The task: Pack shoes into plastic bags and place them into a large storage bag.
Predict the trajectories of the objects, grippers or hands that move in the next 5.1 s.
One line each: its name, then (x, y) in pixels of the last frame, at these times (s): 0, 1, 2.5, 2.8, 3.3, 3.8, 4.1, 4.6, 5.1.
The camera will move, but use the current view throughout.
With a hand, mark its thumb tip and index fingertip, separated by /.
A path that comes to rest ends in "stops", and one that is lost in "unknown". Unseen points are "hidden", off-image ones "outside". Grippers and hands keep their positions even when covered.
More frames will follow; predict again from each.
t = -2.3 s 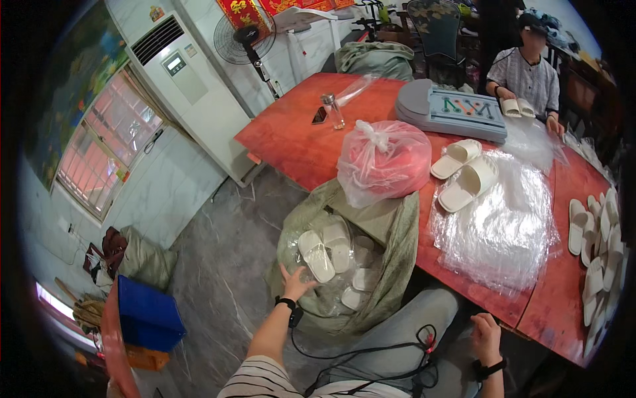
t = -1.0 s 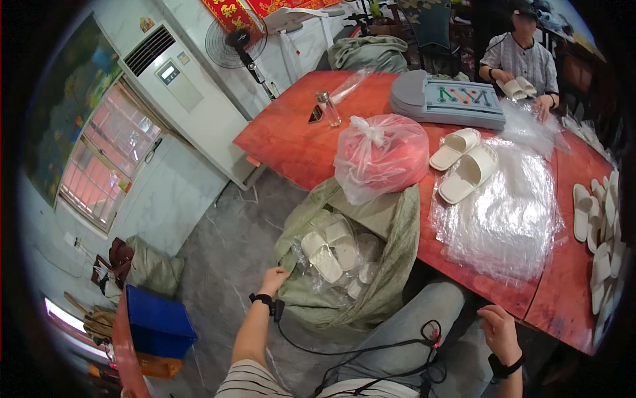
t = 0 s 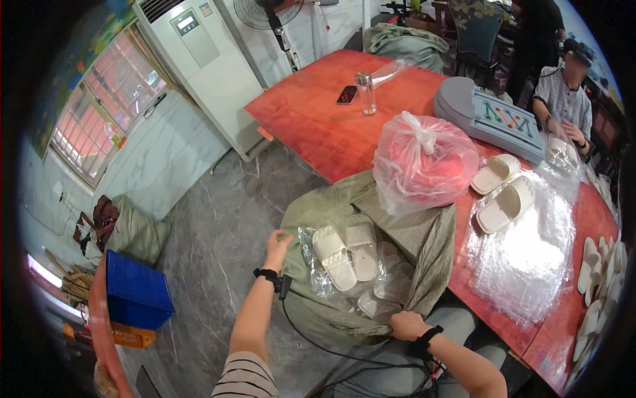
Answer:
large green woven sack: (366, 261) (376, 277) (508, 291) stops
pair of white slippers: hidden hidden (589, 329) (589, 329) (589, 329) (589, 329) (589, 329) (589, 329) (592, 300)
left hand: (289, 241)/(284, 230) (278, 239)/(279, 235) (411, 312)/(426, 296) (481, 348)/(504, 334) (494, 310)/(516, 276) unknown
right hand: (395, 333)/(396, 326) (398, 361)/(396, 349) (441, 343)/(440, 316) (479, 345)/(490, 318) (558, 343)/(563, 333) unknown

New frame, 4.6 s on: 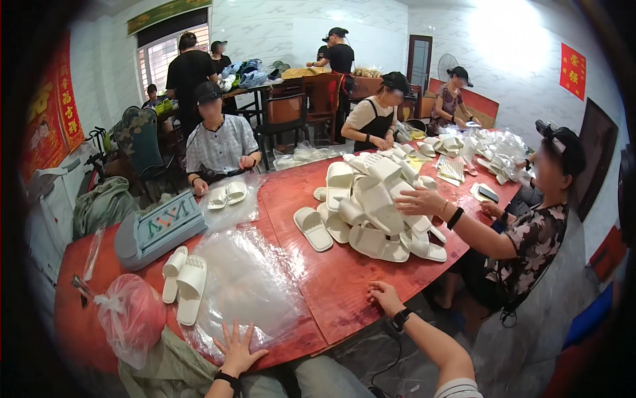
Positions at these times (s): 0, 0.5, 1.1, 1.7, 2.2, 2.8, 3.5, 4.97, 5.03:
pair of white slippers: (378, 242) (346, 235) (338, 244) (329, 252) (320, 256) (331, 311) (338, 303) (281, 350) (283, 348)
right hand: (371, 291)/(368, 284) (368, 256)/(370, 240) (354, 249)/(354, 251) (342, 258)/(338, 260) (328, 255)/(326, 256) (348, 317)/(340, 301) (335, 312)/(336, 304) (297, 361)/(286, 354) (296, 357)/(288, 351)

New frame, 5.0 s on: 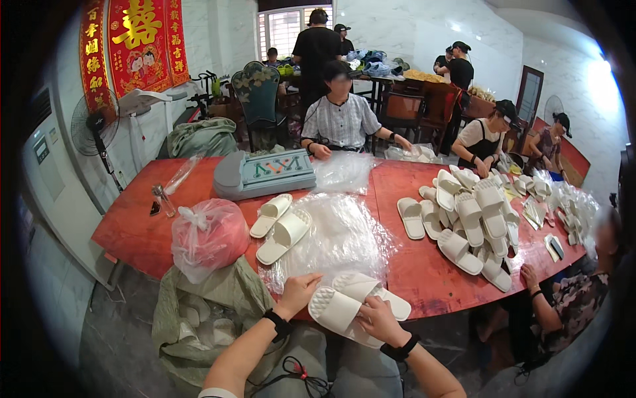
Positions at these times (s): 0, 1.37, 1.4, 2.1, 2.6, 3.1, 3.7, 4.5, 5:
pair of white slippers: (355, 307) (342, 269) (341, 269) (344, 275) (342, 279) (335, 281) (322, 281) (244, 298) (182, 327)
clear plastic bag: (330, 251) (346, 276) (344, 277) (350, 285) (346, 286) (334, 282) (322, 283) (240, 305) (183, 330)
left hand: (320, 281)/(321, 275) (336, 332)/(338, 322) (332, 330)/(334, 322) (327, 319)/(333, 327) (319, 326)/(324, 321) (291, 310)/(296, 306) (278, 307)/(278, 301) (240, 318)/(246, 310) (178, 338)/(177, 332)
right hand: (359, 321)/(355, 313) (339, 294)/(342, 278) (340, 299)/(343, 283) (423, 303)/(421, 296) (388, 320)/(384, 301) (381, 327)/(375, 314) (353, 321)/(352, 319) (350, 340)/(343, 329) (357, 344)/(351, 341)

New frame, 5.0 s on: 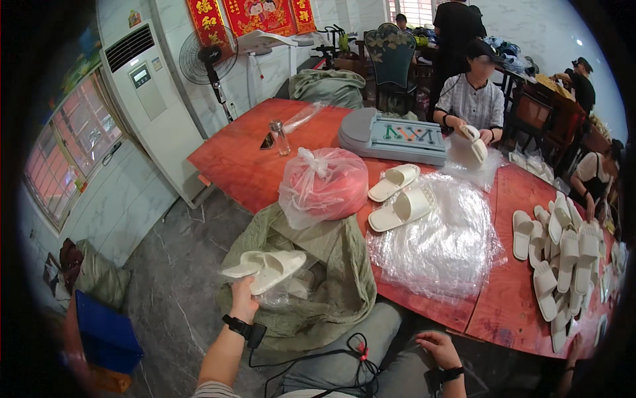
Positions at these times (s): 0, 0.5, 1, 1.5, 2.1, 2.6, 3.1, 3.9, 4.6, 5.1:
large green woven sack: (298, 279) (298, 279) (298, 279) (298, 279) (298, 279) (298, 279) (292, 283) (310, 254) stops
pair of white slippers: (264, 269) (301, 263) (288, 279) (292, 284) (298, 277) (301, 278) (293, 279) stops
clear plastic bag: (268, 276) (303, 268) (288, 281) (294, 287) (299, 279) (301, 280) (293, 281) stops
left hand: (253, 276)/(253, 269) (295, 269)/(296, 266) (287, 291)/(275, 301) (282, 288)/(272, 278) (300, 304)/(299, 280) (300, 304)/(299, 282) (251, 321)/(246, 313) (383, 288)/(398, 277) (406, 293)/(416, 272) unknown
right hand: (422, 342)/(419, 337) (426, 342)/(423, 337) (427, 339)/(422, 336) (429, 338)/(425, 335) (429, 338)/(424, 336) (427, 340)/(422, 337) (424, 338)/(421, 335) (434, 338)/(432, 332) (515, 304)/(527, 292) (547, 290)/(560, 282)

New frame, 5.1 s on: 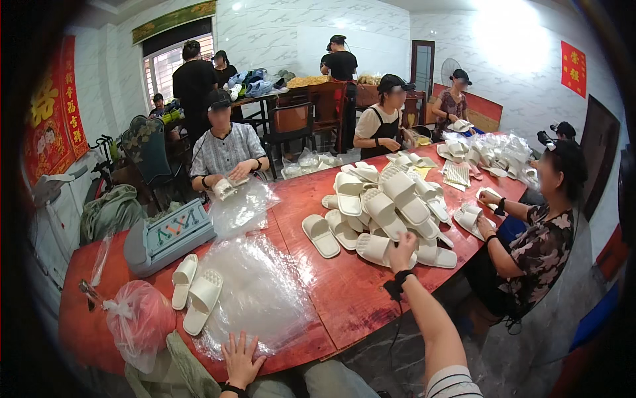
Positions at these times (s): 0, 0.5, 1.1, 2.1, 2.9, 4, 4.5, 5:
pair of white slippers: (404, 195) (410, 197) (410, 206) (344, 291) (339, 286) (362, 304) (361, 321) (335, 354)
right hand: (393, 246)/(400, 231) (425, 216)/(434, 217) (426, 236)/(427, 222) (387, 306)/(382, 296) (348, 290)/(342, 283) (364, 307)/(366, 301) (369, 321)/(373, 316) (353, 357)/(351, 345)

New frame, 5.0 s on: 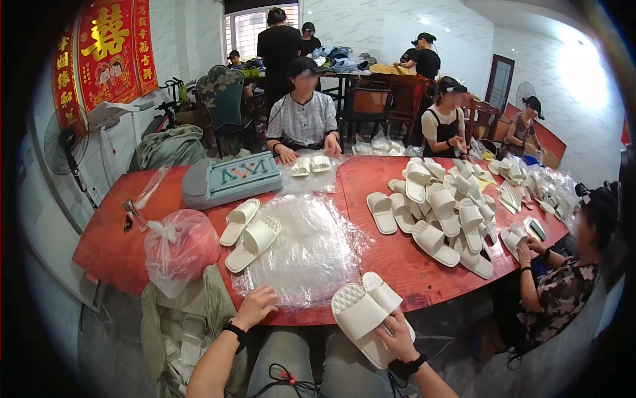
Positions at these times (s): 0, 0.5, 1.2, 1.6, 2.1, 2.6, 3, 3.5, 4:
pair of white slippers: (372, 316) (356, 327) (342, 317) (351, 316) (349, 317) (341, 307) (352, 314) (347, 312) (346, 303)
left hand: (275, 307)/(275, 298) (268, 286)/(269, 288) (295, 296)/(294, 293) (288, 290)/(287, 288) (292, 293)/(291, 290) (301, 301)/(307, 280) (295, 288)/(302, 271) (304, 293)/(308, 277) (304, 304)/(316, 283)
right hand: (376, 331)/(378, 319) (367, 346)/(364, 330) (343, 331)/(342, 319) (348, 327)/(351, 316) (351, 327)/(353, 314) (328, 320)/(332, 310) (344, 325)/(349, 315) (336, 321)/(339, 311) (337, 306)/(342, 298)

